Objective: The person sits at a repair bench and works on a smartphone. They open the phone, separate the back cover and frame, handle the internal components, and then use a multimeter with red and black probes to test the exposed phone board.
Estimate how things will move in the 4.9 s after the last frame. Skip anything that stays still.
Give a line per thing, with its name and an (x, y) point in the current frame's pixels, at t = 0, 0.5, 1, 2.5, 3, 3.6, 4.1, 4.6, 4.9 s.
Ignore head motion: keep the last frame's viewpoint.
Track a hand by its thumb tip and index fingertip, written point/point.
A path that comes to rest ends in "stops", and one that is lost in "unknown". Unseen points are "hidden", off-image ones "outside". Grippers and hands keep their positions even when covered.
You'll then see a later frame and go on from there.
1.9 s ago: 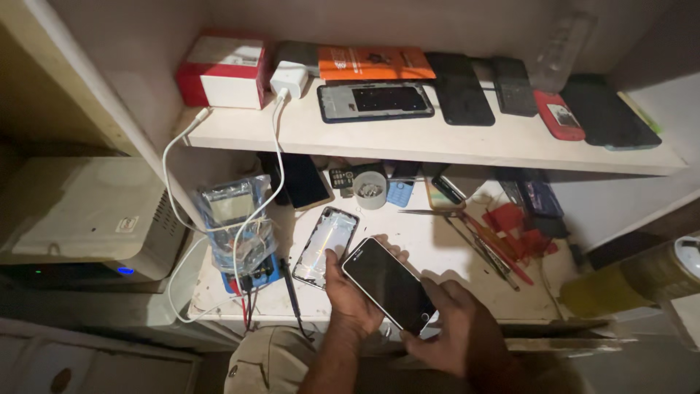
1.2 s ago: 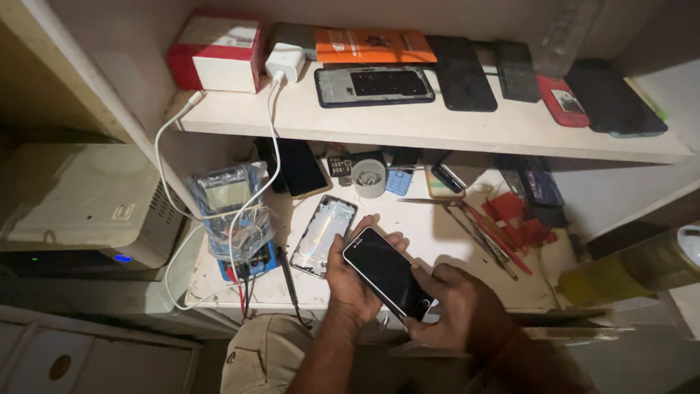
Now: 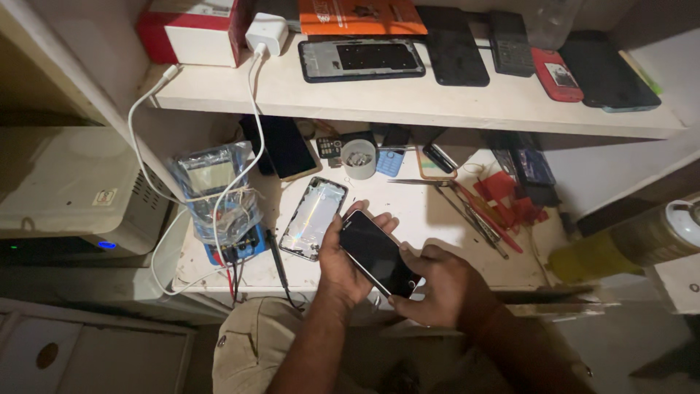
left hand: (335, 216)/(365, 203) (351, 223)/(364, 203) (353, 225)/(363, 203) (314, 213)/(367, 203) (305, 217)/(367, 205) (311, 217)/(368, 208) (311, 215)/(368, 207) (314, 217)/(373, 215) (317, 216)/(359, 203)
right hand: (399, 305)/(403, 246) (398, 304)/(405, 248) (392, 306)/(399, 251) (386, 302)/(400, 245) (388, 310)/(402, 253) (381, 300)/(395, 240) (381, 304)/(387, 242) (422, 255)/(407, 252) (427, 254)/(410, 248)

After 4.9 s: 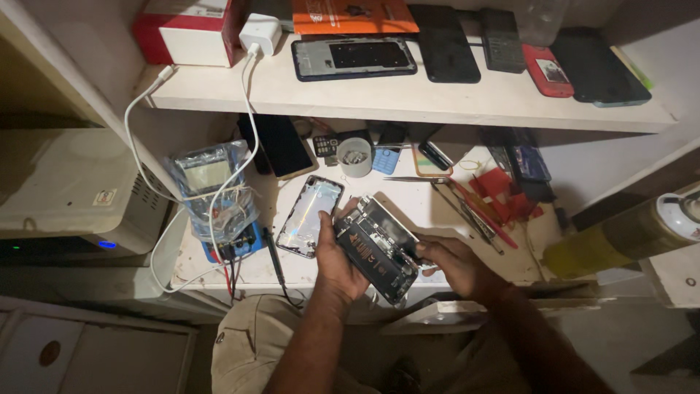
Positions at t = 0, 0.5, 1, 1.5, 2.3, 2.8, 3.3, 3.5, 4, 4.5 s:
left hand: (320, 213)/(360, 200) (318, 214)/(361, 200) (320, 212)/(361, 198) (318, 214)/(361, 199) (318, 212)/(365, 201) (316, 212)/(366, 202) (316, 210)/(375, 206) (315, 214)/(377, 211) (318, 211)/(364, 198) (316, 212)/(366, 202)
right hand: (426, 248)/(410, 244) (421, 265)/(404, 255) (441, 288)/(423, 242) (416, 259)/(400, 242) (433, 261)/(415, 250) (426, 258)/(410, 248) (424, 256)/(406, 239) (422, 267)/(406, 253) (426, 250)/(412, 235) (422, 275)/(406, 262)

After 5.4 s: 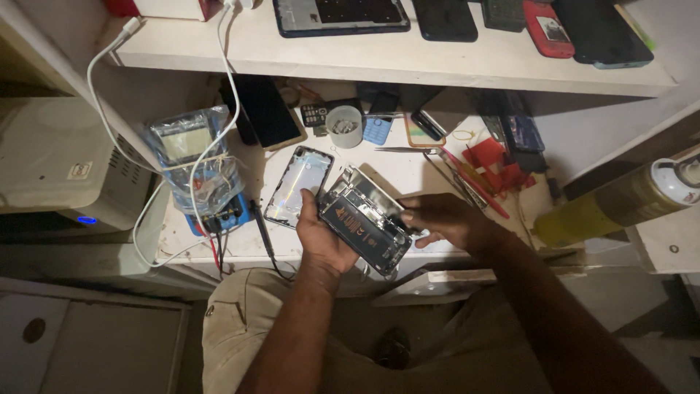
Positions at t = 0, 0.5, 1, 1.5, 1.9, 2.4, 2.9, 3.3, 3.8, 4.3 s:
right hand: (409, 215)/(398, 207) (429, 205)/(410, 198) (430, 209)/(409, 193) (426, 222)/(409, 199) (430, 229)/(417, 183) (429, 232)/(414, 181) (435, 216)/(417, 190) (426, 222)/(415, 186) (432, 262)/(411, 200) (395, 250)/(383, 206)

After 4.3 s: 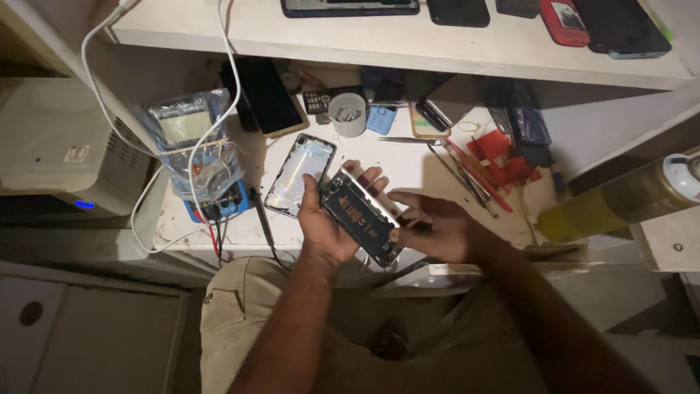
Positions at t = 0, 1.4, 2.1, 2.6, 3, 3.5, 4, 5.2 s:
black-screen smartphone with silver edge: (364, 218) (367, 213) (364, 215) (368, 215) (375, 215) (391, 210) (390, 212) (394, 221)
left hand: (300, 175)/(354, 163) (324, 177)/(347, 163) (333, 185)/(346, 164) (332, 178)/(346, 163) (335, 171)/(362, 166) (350, 177)/(365, 177) (347, 179)/(360, 176) (355, 177)/(367, 185)
right hand: (396, 240)/(385, 196) (378, 259)/(384, 212) (374, 262)/(380, 209) (374, 262)/(382, 210) (382, 257)/(390, 208) (424, 216)/(429, 191) (429, 214)/(425, 213) (386, 194)/(397, 217)

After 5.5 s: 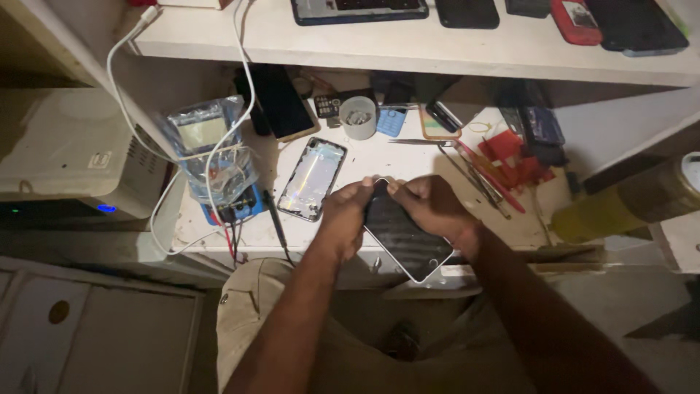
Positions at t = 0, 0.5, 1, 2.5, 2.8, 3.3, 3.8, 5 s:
black-screen smartphone with silver edge: (405, 229) (396, 204) (403, 204) (406, 225) (409, 231) (399, 223) (404, 219) (388, 192)
left hand: (367, 182)/(379, 185) (379, 183)/(386, 172) (394, 188)/(395, 169) (400, 198)/(400, 191) (405, 206)/(402, 191) (379, 206)/(417, 228) (407, 230)/(414, 192) (366, 182)/(401, 192)
right hand: (390, 187)/(402, 210) (415, 186)/(410, 181) (423, 176)/(422, 168) (420, 176)/(418, 172) (414, 191)/(410, 185) (411, 175)/(405, 167) (410, 173)/(408, 167) (384, 245)/(391, 172)

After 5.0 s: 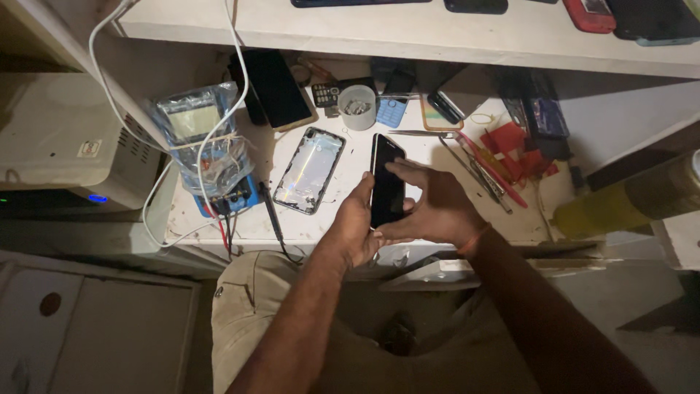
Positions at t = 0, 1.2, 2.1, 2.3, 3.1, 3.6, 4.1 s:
black-screen smartphone with silver edge: (388, 184) (374, 186) (379, 182) (379, 181) (383, 188) (384, 184) (377, 182)
left hand: (366, 173)/(401, 183) (358, 175)/(388, 176) (356, 166)/(387, 168) (363, 168)/(392, 173) (378, 180)/(412, 184) (390, 182)/(423, 186) (394, 183)/(416, 185)
right hand: (384, 237)/(391, 163) (401, 218)/(392, 210) (411, 214)/(399, 205) (398, 212)/(403, 203) (404, 234)/(399, 218) (402, 223)/(401, 211) (412, 228)/(409, 206)

